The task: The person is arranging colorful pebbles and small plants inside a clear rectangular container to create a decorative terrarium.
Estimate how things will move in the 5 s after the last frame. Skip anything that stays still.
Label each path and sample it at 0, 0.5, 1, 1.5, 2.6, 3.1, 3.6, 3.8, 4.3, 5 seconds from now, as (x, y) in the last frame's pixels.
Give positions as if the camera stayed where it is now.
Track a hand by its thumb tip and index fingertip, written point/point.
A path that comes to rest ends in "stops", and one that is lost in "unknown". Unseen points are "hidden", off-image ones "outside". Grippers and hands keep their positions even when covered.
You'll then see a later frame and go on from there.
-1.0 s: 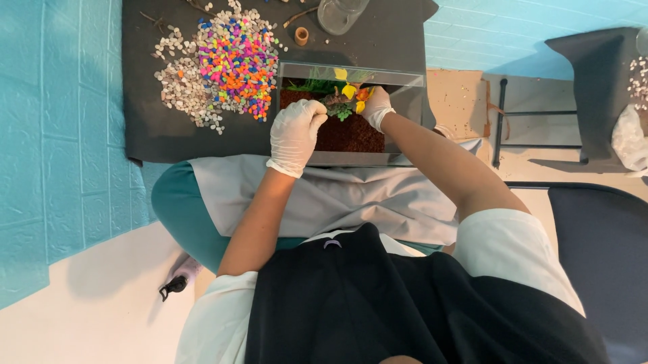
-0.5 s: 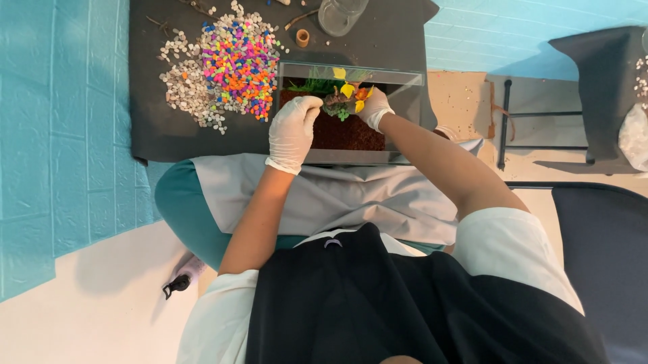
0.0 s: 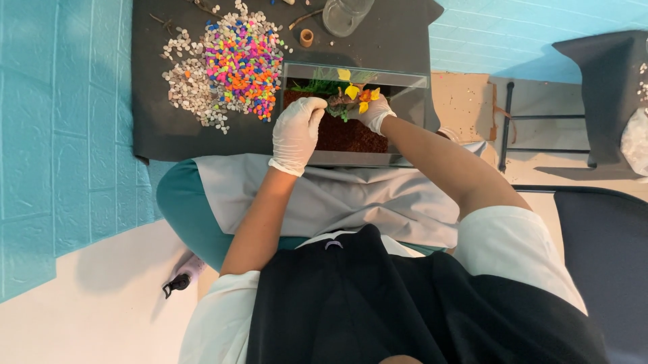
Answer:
small beige pebbles: hidden hidden hidden hidden (440, 103) (438, 104) (432, 106) (428, 107) (434, 105) (341, 119)
left hand: (320, 108)/(323, 104) (321, 107)/(323, 101) (323, 107)/(324, 104) (323, 112)/(322, 110) (264, 111)/(277, 111) (299, 117)/(295, 110) (295, 115)/(293, 108) (297, 114)/(294, 109) (304, 122)/(302, 129) (341, 121)/(338, 120)
right hand: (345, 115)/(356, 102) (346, 108)/(354, 99) (346, 112)/(355, 100) (368, 141)/(375, 139) (440, 106)/(441, 101) (438, 106)/(439, 101) (431, 107)/(432, 101) (428, 108)/(428, 103) (433, 109)/(434, 102) (344, 127)/(342, 118)

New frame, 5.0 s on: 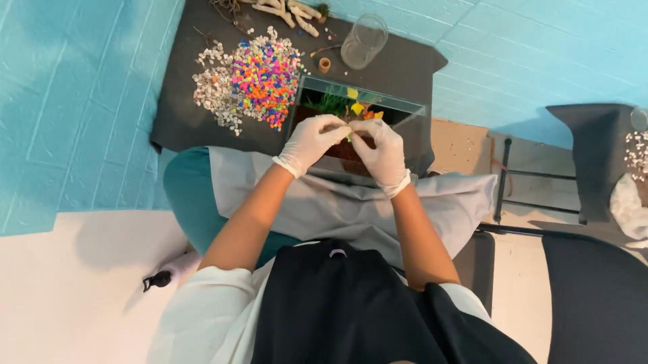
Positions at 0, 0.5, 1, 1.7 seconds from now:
small beige pebbles: (349, 126) (406, 116) (452, 108) (456, 104)
left hand: (349, 127)/(347, 128) (344, 119)/(343, 120) (307, 116)/(305, 116) (278, 139)/(285, 126)
right hand: (351, 134)/(351, 125) (371, 120)/(369, 110) (454, 111)/(450, 109) (460, 108)/(454, 108)

